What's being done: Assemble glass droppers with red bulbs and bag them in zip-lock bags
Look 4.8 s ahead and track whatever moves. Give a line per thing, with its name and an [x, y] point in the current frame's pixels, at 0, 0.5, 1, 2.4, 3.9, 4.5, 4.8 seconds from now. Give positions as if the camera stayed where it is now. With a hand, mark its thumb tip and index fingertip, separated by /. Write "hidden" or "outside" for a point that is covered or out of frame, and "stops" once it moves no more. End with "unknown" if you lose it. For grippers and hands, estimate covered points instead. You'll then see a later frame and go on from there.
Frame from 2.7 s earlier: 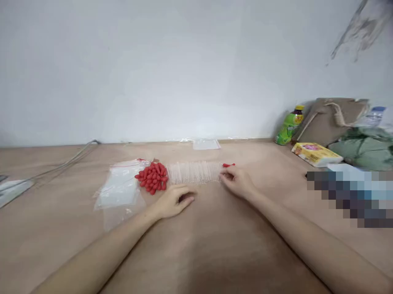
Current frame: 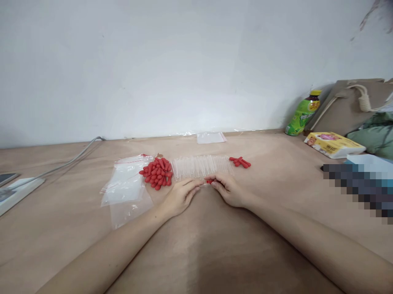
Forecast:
red rubber bulb: [211, 180] [213, 184] [214, 187] [217, 188] [217, 184] [255, 149] [243, 154]
clear glass dropper tube: [201, 184] [203, 185] [204, 188] [204, 188] [204, 185] [259, 160] [250, 161]
left hand: [198, 188]/[206, 183] [198, 188]/[205, 182] [198, 191]/[208, 185] [197, 189]/[199, 190] [201, 187]/[203, 190] [204, 191]/[208, 188] [204, 191]/[207, 189]
right hand: [213, 183]/[204, 182] [211, 188]/[206, 185] [212, 190]/[209, 192] [214, 192]/[211, 190] [212, 188]/[207, 184] [251, 152]/[254, 147] [246, 155]/[249, 150]

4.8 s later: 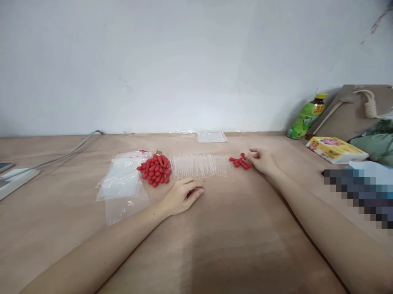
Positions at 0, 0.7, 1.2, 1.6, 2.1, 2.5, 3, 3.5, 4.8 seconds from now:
red rubber bulb: [243, 162] [243, 162] [243, 162] [243, 162] [254, 155] [226, 164] [223, 172] [223, 170] [214, 183]
clear glass dropper tube: hidden hidden hidden hidden hidden hidden hidden [201, 160] [203, 184]
left hand: [202, 191]/[205, 189] [201, 191]/[205, 190] [201, 192]/[205, 190] [201, 191]/[205, 190] [197, 182]/[199, 179] [195, 159]/[193, 161] [202, 158]/[193, 155] [201, 153]/[198, 155] [194, 187]/[203, 181]
right hand: [246, 156]/[249, 151] [244, 159]/[248, 160] [244, 162]/[248, 165] [247, 161]/[249, 162] [253, 154]/[252, 153] [225, 166]/[222, 162] [222, 174]/[217, 171] [223, 172]/[217, 170] [212, 186]/[207, 184]

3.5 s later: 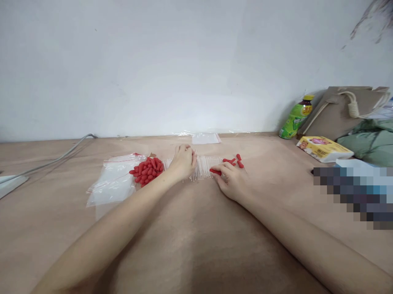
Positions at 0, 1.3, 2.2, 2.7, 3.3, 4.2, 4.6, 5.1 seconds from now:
red rubber bulb: [216, 171] [206, 185] [206, 187] [208, 186] [205, 190] [209, 173] [247, 147] [242, 156]
clear glass dropper tube: [195, 162] [195, 186] [196, 188] [196, 188] [196, 191] [199, 183] [252, 159] [248, 166]
left hand: [194, 155]/[193, 157] [188, 190]/[196, 184] [189, 191]/[196, 185] [189, 190]/[193, 187] [191, 192]/[195, 190] [197, 197]/[199, 184] [194, 193]/[200, 185] [195, 193]/[201, 188]
right hand: [216, 173]/[211, 171] [205, 188]/[200, 186] [204, 190]/[201, 188] [207, 188]/[202, 187] [204, 192]/[201, 193] [205, 179]/[207, 172] [245, 151]/[249, 145] [244, 157]/[246, 157]

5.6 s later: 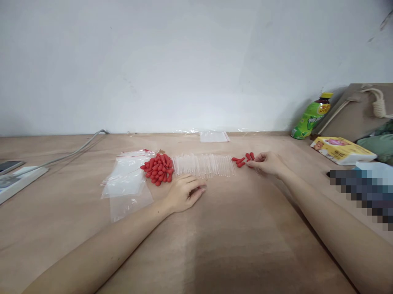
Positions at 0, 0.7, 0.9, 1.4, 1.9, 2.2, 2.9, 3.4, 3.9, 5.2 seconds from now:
red rubber bulb: [250, 163] [251, 159] [241, 152] [222, 173] [222, 174] [222, 173] [220, 180] [221, 183] [220, 189] [222, 178]
clear glass dropper tube: hidden hidden hidden hidden hidden [204, 161] [208, 181] [209, 185] [210, 189] [209, 182]
left hand: [204, 189]/[208, 186] [197, 161]/[191, 161] [198, 159]/[188, 156] [199, 157]/[189, 154] [200, 161]/[193, 158] [205, 159]/[200, 163] [199, 184]/[203, 183] [200, 188]/[208, 188] [202, 191]/[209, 189] [204, 187]/[206, 184]
right hand: [247, 163]/[255, 165] [252, 158]/[255, 161] [242, 156]/[243, 158] [222, 176]/[217, 168] [222, 177]/[216, 173] [222, 176]/[216, 174] [218, 185]/[210, 180] [217, 186]/[212, 185] [217, 192]/[215, 192] [215, 185]/[213, 179]

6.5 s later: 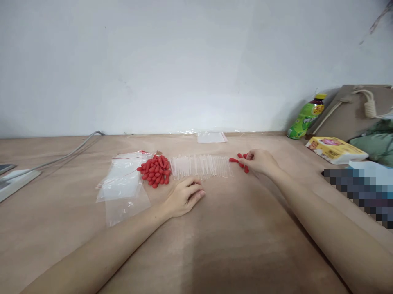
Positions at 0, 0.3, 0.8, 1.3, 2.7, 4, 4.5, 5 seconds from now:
red rubber bulb: [241, 165] [242, 165] [235, 162] [216, 193] [219, 190] [223, 186] [221, 190] [220, 192]
left hand: [203, 192]/[205, 193] [203, 192]/[203, 193] [193, 159]/[189, 159] [197, 159]/[190, 156] [199, 191]/[204, 190] [198, 190]/[203, 186] [199, 192]/[205, 190] [199, 194]/[205, 191]
right hand: [241, 160]/[248, 165] [241, 167]/[246, 169] [234, 164]/[239, 171] [215, 197]/[213, 187] [213, 195]/[208, 192] [218, 190]/[216, 188] [214, 194]/[214, 193] [212, 196]/[211, 196]

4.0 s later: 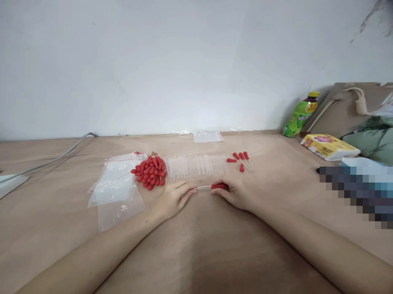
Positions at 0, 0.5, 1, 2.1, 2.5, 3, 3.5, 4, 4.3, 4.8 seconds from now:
red rubber bulb: [218, 187] [216, 191] [215, 193] [244, 146] [245, 154] stops
red rubber bulb: [242, 167] [242, 167] [242, 167] [242, 167] [242, 167] [242, 167] [239, 166] [219, 181] [214, 193] [213, 192]
clear glass dropper tube: [203, 188] [202, 192] [202, 194] [251, 156] [250, 163] hidden hidden hidden [249, 166] [249, 166]
left hand: [194, 191]/[199, 187] [195, 193]/[201, 191] [195, 195]/[201, 191] [199, 198]/[205, 187] [199, 198]/[204, 190] [199, 198]/[203, 194] [199, 197]/[203, 196] [191, 166]/[192, 166] [199, 157]/[190, 156] [200, 159]/[192, 156]
right hand: [215, 190]/[213, 189] [211, 195]/[210, 194] [208, 197]/[208, 196] [241, 151]/[241, 146] [241, 154]/[254, 147] [238, 160]/[249, 153] [235, 171]/[248, 169] [224, 185]/[229, 185] [216, 197]/[217, 191] [214, 195]/[208, 193]

